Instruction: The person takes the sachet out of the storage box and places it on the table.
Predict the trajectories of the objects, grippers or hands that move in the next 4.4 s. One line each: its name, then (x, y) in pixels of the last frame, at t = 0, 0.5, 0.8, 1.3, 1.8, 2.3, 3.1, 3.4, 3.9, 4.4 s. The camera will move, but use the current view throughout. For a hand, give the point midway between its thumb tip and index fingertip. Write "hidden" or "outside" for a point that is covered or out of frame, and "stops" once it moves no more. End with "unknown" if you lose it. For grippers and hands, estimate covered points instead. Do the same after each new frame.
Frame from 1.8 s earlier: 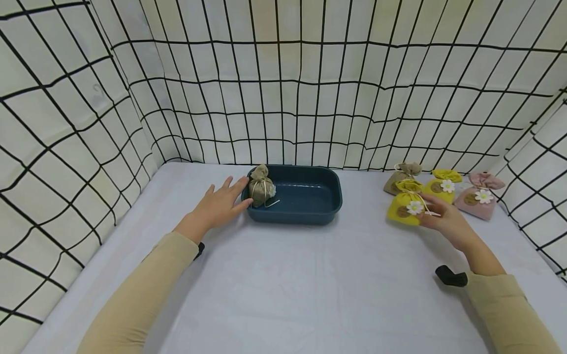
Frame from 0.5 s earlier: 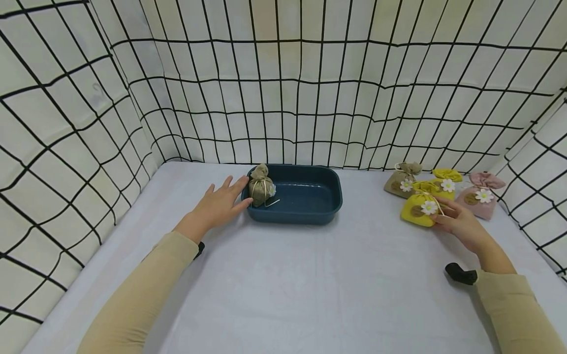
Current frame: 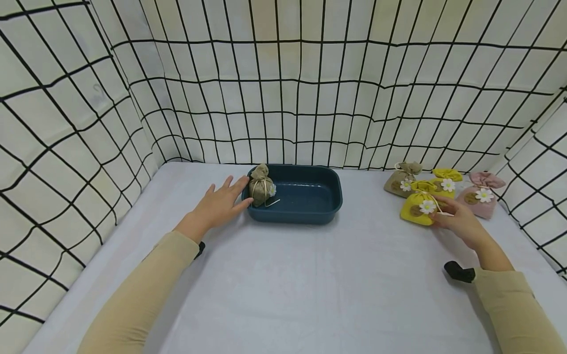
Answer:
right hand: (417, 205) (418, 206) (420, 202) (422, 197) (419, 189) (397, 184) (347, 187) (331, 188) (313, 187) (297, 188)

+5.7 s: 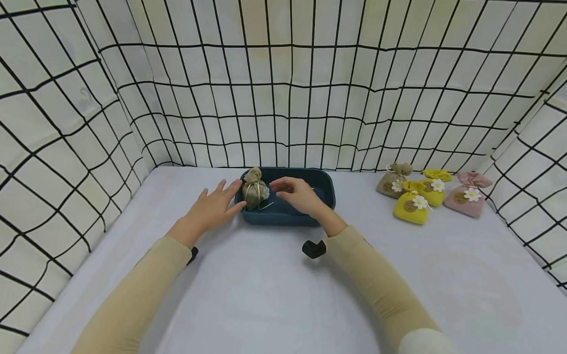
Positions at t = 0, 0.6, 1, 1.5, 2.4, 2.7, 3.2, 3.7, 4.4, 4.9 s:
right hand: (263, 189) (258, 183) (253, 185) (249, 188) (251, 192) (251, 193) (249, 193) (250, 193) (254, 189) (259, 186)

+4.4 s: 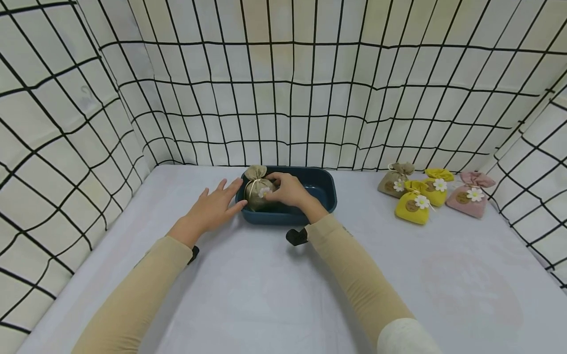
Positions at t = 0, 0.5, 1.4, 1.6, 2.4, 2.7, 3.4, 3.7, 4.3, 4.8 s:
beige burlap sachet with white flower: (259, 189) (265, 187) (281, 185) (285, 187) (302, 187) (310, 188) (334, 191) (346, 188) (370, 189) (390, 193)
right hand: (254, 188) (260, 185) (276, 183) (280, 185) (297, 187) (306, 189) (331, 191) (343, 190) (367, 190) (387, 195)

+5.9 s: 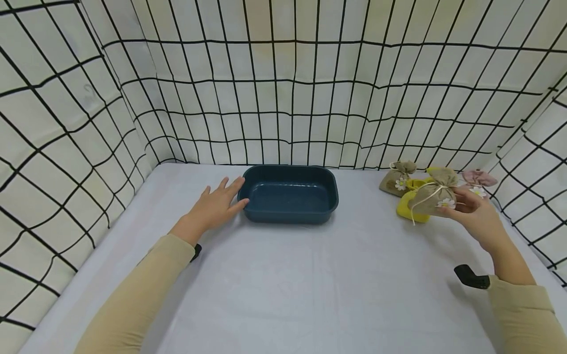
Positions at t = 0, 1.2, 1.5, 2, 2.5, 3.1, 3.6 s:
beige burlap sachet with white flower: (435, 195) (456, 204) (455, 204) (458, 208) stops
right hand: (431, 198) (446, 208) (446, 209) (454, 209) stops

